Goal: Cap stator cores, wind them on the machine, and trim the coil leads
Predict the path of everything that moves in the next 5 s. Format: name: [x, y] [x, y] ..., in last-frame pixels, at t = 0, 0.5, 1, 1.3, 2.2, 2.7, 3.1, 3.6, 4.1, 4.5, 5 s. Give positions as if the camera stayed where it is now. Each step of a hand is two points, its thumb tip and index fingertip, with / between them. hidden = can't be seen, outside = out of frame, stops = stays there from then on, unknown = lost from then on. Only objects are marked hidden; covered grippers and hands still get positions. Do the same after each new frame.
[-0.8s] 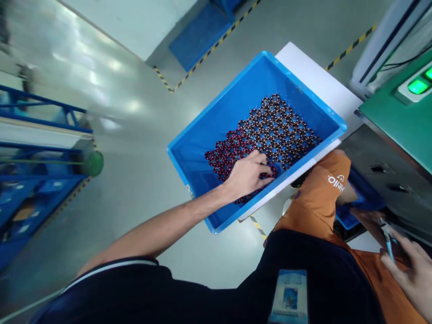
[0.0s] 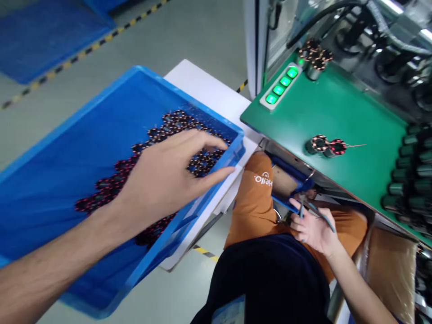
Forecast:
blue-handled wire cutters: [309, 207] [318, 242] [349, 249] [347, 250] [336, 247] [337, 241] [319, 226] [307, 215] [300, 213] [299, 219] [323, 242]
copper-wound stator: [316, 145] [319, 159] [342, 233] [341, 235] [341, 220] [343, 221] [285, 192] [168, 194] [199, 187] hidden hidden
left hand: [232, 170]/[225, 154] [324, 162]/[315, 164] [348, 243]/[342, 241] [347, 244]/[339, 241] [343, 227]/[332, 225] [345, 229]/[336, 226] [285, 203]/[278, 190] [191, 198]/[186, 194] [202, 194]/[200, 187] [240, 151]/[225, 132] [341, 164]/[335, 160]
right hand: [315, 206]/[290, 202] [314, 259]/[307, 229] [338, 261]/[339, 226] [337, 263]/[335, 227] [327, 244]/[332, 219] [325, 241]/[329, 219] unknown

